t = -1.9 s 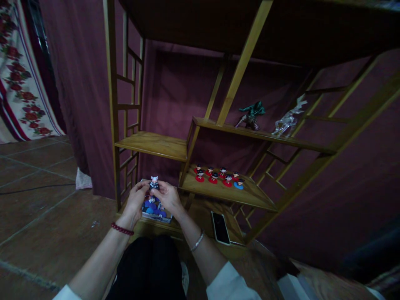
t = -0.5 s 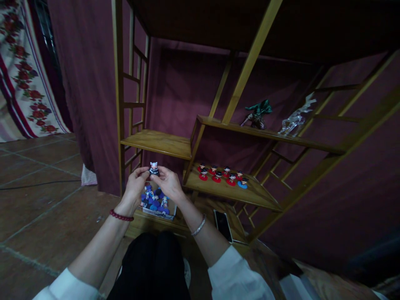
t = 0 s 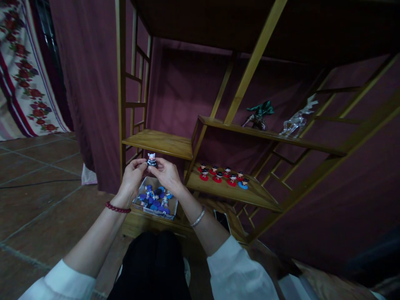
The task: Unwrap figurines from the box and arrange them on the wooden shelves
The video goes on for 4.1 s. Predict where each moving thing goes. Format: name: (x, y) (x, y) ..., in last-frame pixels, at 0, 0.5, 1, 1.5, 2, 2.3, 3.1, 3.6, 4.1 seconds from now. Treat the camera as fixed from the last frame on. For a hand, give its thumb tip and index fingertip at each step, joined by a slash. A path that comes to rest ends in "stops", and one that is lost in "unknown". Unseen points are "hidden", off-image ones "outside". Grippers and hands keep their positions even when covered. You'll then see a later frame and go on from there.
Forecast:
white figurine with dark dress and dark base: (151, 159) (155, 148) (155, 139) (156, 138) (154, 138) (153, 138) (151, 132) stops
left hand: (149, 163)/(146, 162) (151, 151)/(149, 150) (152, 144)/(152, 142) (152, 142)/(152, 140) (151, 142)/(151, 140) (150, 142)/(150, 140) (151, 134)/(149, 132) (150, 131)/(150, 131) unknown
right hand: (149, 168)/(149, 159) (151, 155)/(151, 148) (152, 146)/(154, 141) (153, 144)/(155, 141) (150, 143)/(153, 141) (149, 142)/(153, 141) (147, 136)/(152, 133) stops

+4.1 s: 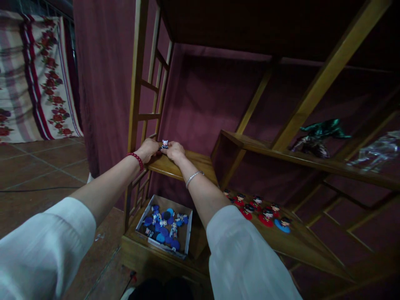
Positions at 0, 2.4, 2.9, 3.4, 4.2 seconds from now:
right hand: (161, 150)/(166, 147) (163, 151)/(167, 147) (164, 152)/(166, 149) (163, 154)/(164, 154) (162, 163)/(159, 162)

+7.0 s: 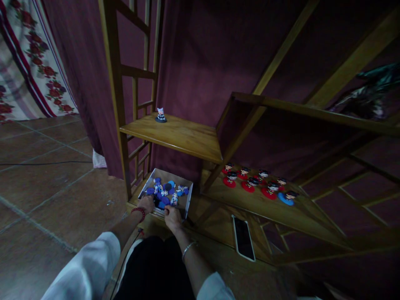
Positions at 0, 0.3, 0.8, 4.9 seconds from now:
left hand: (150, 202)/(153, 202) (151, 201)/(153, 200) (151, 199)/(153, 200) (163, 196)/(163, 197)
right hand: (167, 211)/(163, 209) (166, 210)/(163, 208) (165, 209)/(161, 208) (167, 198)/(169, 197)

